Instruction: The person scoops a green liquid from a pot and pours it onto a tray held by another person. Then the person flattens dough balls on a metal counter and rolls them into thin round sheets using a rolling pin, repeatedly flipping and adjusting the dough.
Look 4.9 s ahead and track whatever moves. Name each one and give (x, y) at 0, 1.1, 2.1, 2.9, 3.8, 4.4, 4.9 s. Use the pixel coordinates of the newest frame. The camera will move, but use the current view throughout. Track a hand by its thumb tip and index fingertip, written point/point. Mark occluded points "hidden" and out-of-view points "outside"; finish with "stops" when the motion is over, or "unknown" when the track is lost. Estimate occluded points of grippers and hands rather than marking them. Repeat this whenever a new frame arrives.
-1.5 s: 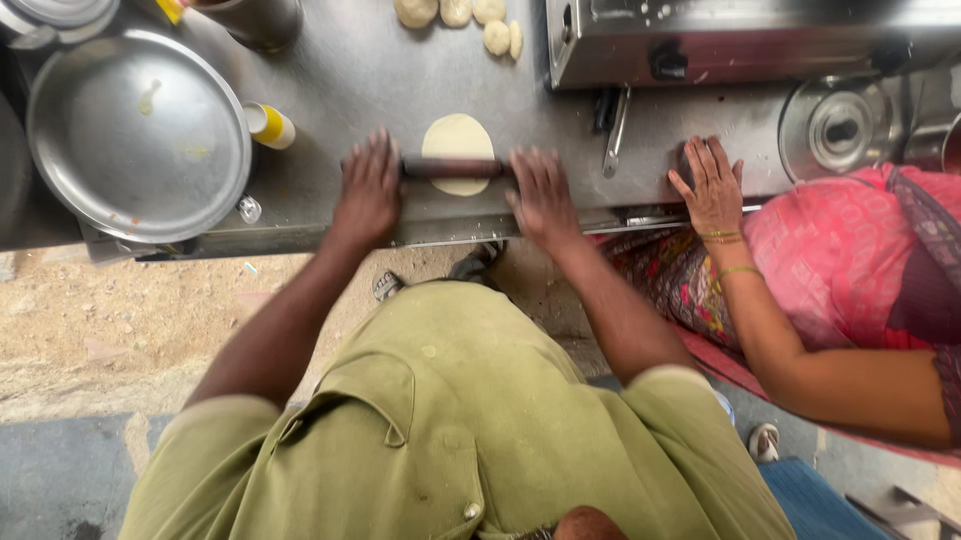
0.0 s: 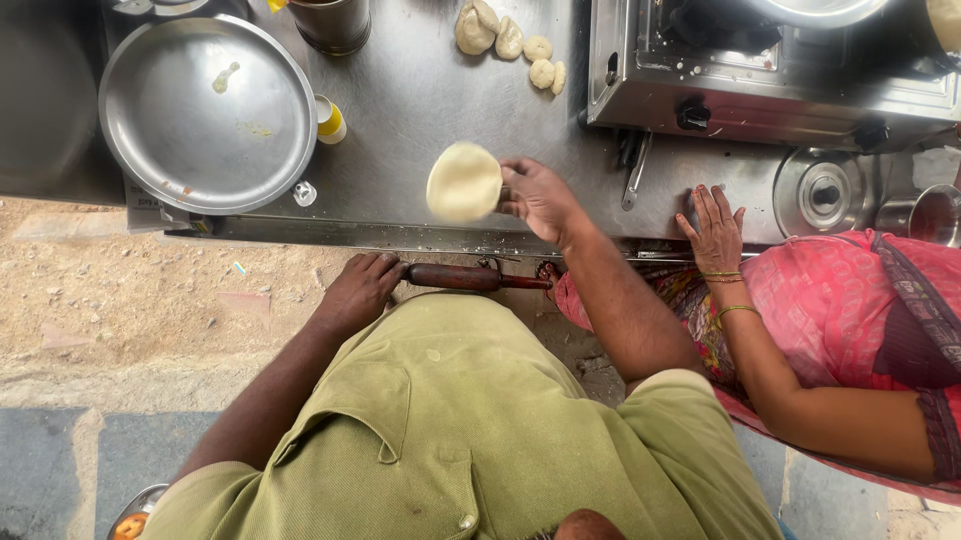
dark wooden rolling pin: (453, 278) (448, 268) (458, 275) (464, 155) (471, 186) (463, 185) (465, 138)
thin round dough sheet: (464, 183) (463, 168) (481, 165) stops
left hand: (390, 295)/(403, 263) (383, 277)/(396, 256) (391, 287)/(408, 260) (399, 159)/(407, 138) (404, 194)/(418, 173) (402, 185)/(416, 156) (419, 108)/(410, 69)
right hand: (503, 169)/(495, 169) (448, 144)/(443, 143) (528, 151)/(526, 146) (519, 168)/(521, 157) (528, 196)/(524, 169) (516, 210)/(517, 177) (504, 147)/(523, 107)

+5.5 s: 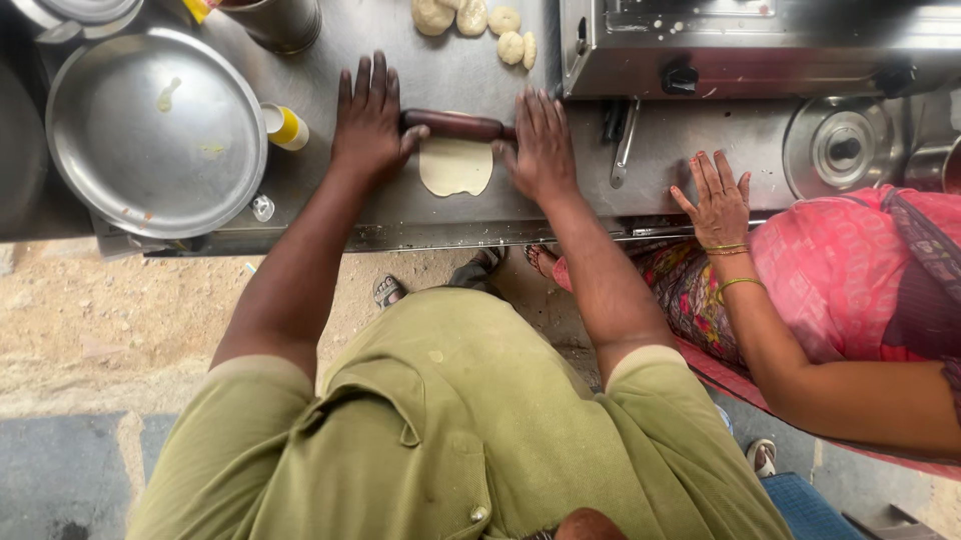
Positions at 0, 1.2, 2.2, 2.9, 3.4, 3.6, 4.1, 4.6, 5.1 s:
dark wooden rolling pin: (452, 126) (422, 268) (443, 270) (457, 266) (455, 249) (454, 179) (437, 176) (465, 170) (462, 153)
thin round dough sheet: (455, 156) (460, 154) (473, 140) (462, 140) stops
left hand: (432, 124)/(392, 60) (362, 287)/(364, 269) (381, 287)/(386, 263) (402, 261)/(404, 251) (393, 250)/(402, 240) (390, 186)/(393, 176) (381, 190)/(381, 162) (404, 188)/(410, 166) (402, 161)/(405, 138)
right hand: (492, 142)/(522, 90) (446, 116)/(447, 102) (539, 160)/(533, 154) (449, 212)/(446, 144) (485, 199)/(482, 152) (518, 199)/(519, 175) (499, 178)/(496, 147) (524, 173)/(519, 143) (518, 179)/(515, 147)

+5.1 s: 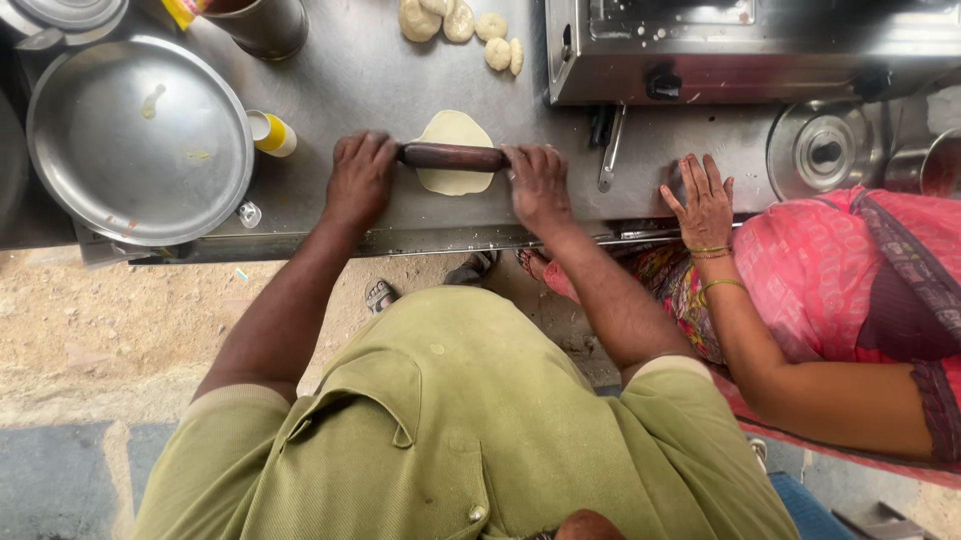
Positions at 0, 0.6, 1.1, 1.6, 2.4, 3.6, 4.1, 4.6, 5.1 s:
dark wooden rolling pin: (452, 158) (438, 122) (454, 152) (457, 187) (441, 201) (415, 280) (419, 279) (425, 269) (450, 124)
thin round dough sheet: (455, 152) (455, 152) (455, 152) (455, 152) (455, 152) (447, 185) (477, 137) (470, 139) (466, 145)
left hand: (391, 165)/(394, 142) (376, 104)/(368, 71) (385, 154)/(384, 141) (387, 188)/(399, 165) (379, 207)/(381, 176) (357, 284)/(356, 268) (361, 283)/(363, 267) (362, 267)/(366, 252) (392, 130)/(390, 118)
right hand: (508, 183)/(505, 151) (480, 132)/(485, 98) (520, 166)/(512, 137) (518, 206)/(509, 176) (492, 203)/(493, 176) (443, 186)/(446, 173) (524, 156)/(522, 146) (463, 207)/(475, 142) (506, 126)/(507, 108)

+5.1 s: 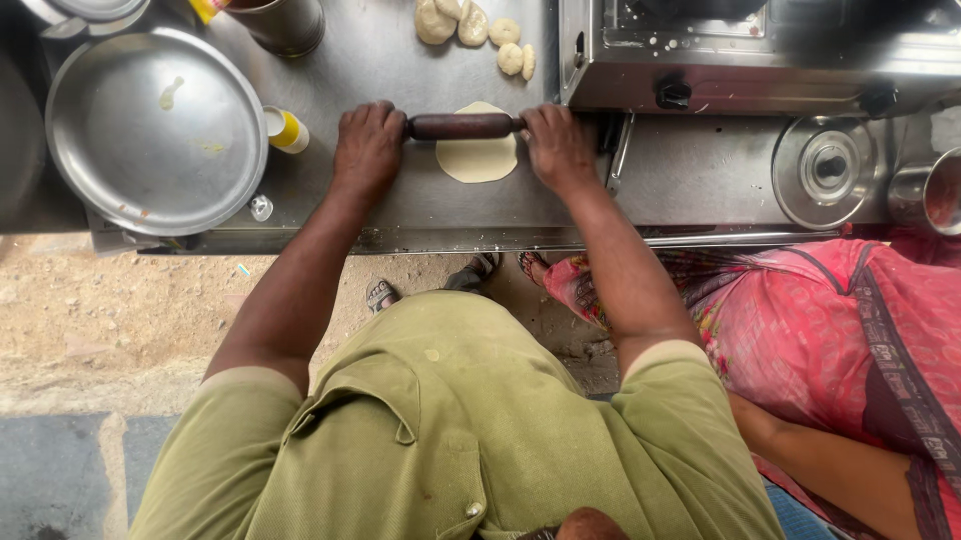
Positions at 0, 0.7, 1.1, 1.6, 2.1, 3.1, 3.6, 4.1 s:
dark wooden rolling pin: (461, 126) (478, 151) (474, 148) (468, 120) (461, 168) (500, 118) (455, 175) (475, 170)
left hand: (404, 129)/(402, 117) (428, 168)/(424, 130) (409, 155)/(420, 130) (413, 91)/(414, 58) (397, 156)/(404, 136) (453, 103)/(459, 75) (399, 158)/(411, 130) (416, 162)/(425, 144)
right hand: (517, 130)/(518, 112) (531, 178)/(544, 138) (533, 176)/(541, 141) (510, 144)/(534, 105) (523, 193)/(520, 169) (549, 165)/(556, 137) (514, 214)/(523, 181) (541, 199)/(543, 173)

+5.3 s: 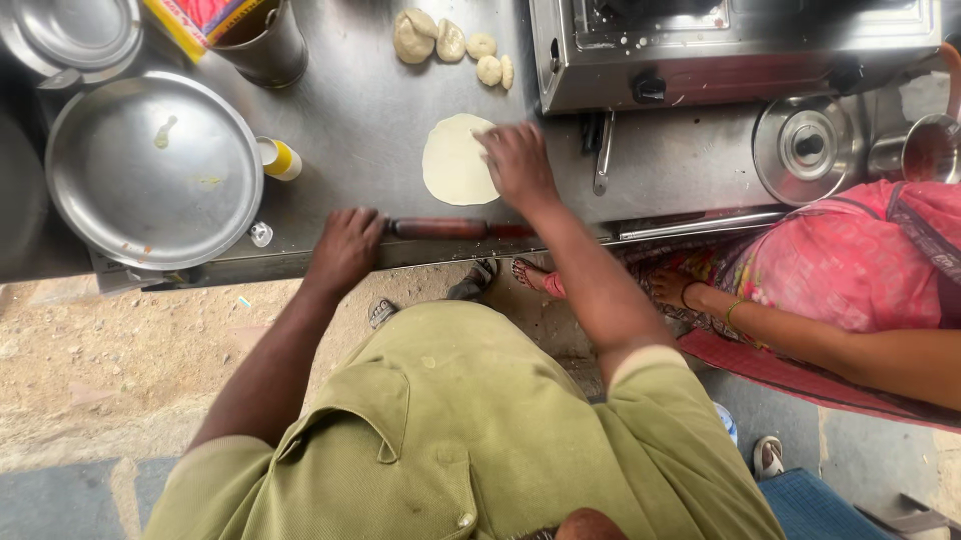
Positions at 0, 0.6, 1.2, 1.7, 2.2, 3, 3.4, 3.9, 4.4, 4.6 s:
dark wooden rolling pin: (440, 228) (396, 285) (401, 286) (401, 286) (415, 271) (423, 243) (427, 239) (426, 273) (408, 294) (405, 293)
thin round dough sheet: (463, 159) (468, 158) (468, 162) (517, 232) (675, 169) stops
small flattened dough ball: (422, 23) (422, 23) (422, 23) (422, 23) (422, 23) (422, 23) (430, 7) (430, 175) (432, 169) (432, 167)
left hand: (370, 233)/(383, 211) (335, 314)/(337, 292) (340, 307)/(341, 288) (344, 300)/(343, 283) (357, 275)/(359, 258) (366, 254)/(368, 232) (369, 254)/(369, 230) (365, 283)/(365, 264) (349, 308)/(346, 290) (345, 309)/(345, 292)
right hand: (485, 156)/(475, 132) (455, 108)/(458, 107) (451, 139)/(455, 124) (533, 225)/(532, 219) (713, 176)/(713, 172) (435, 39)/(435, 23) outside (474, 198)/(463, 175) (412, 231)/(418, 163) (414, 207)/(423, 147)

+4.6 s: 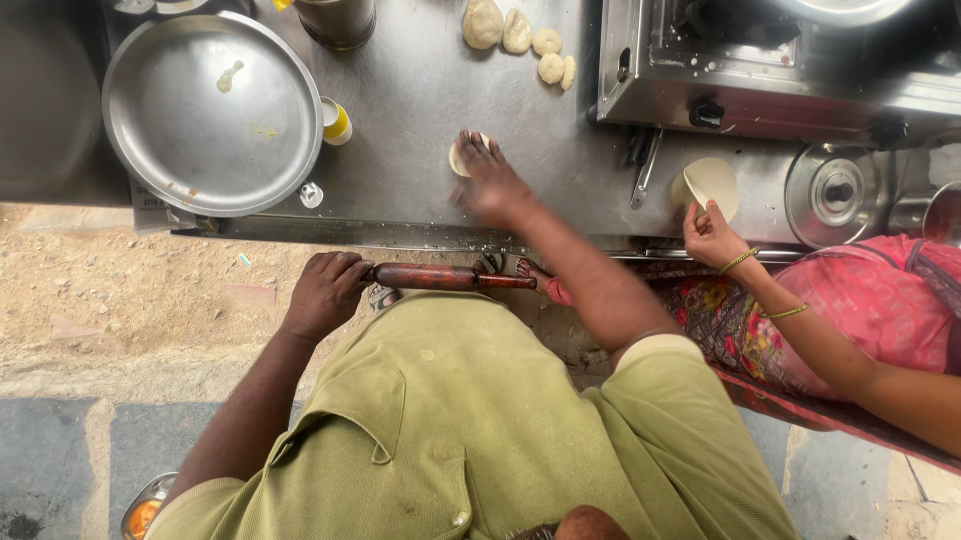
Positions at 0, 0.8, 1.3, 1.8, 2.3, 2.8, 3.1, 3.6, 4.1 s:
dark wooden rolling pin: (425, 276) (434, 273) (441, 261) (483, 160) (482, 156) (479, 168) (452, 251) (433, 267) (452, 237)
small flattened dough ball: (470, 154) (491, 169) (486, 170) (486, 176) stops
left hand: (364, 283)/(366, 265) (373, 276)/(373, 259) (374, 260)/(383, 240) (429, 164)/(426, 134) (457, 168)/(421, 101) (419, 172)/(423, 161) (388, 245)/(393, 229) (370, 265)/(372, 250) (392, 231)/(397, 218)
right hand: (447, 191)/(464, 133) (519, 202)/(519, 178) (510, 170)/(491, 151) (532, 185)/(536, 154) (509, 195)/(545, 142) (519, 162)/(517, 139) (486, 162)/(490, 153) (483, 178)/(489, 174) (560, 207)/(566, 193)

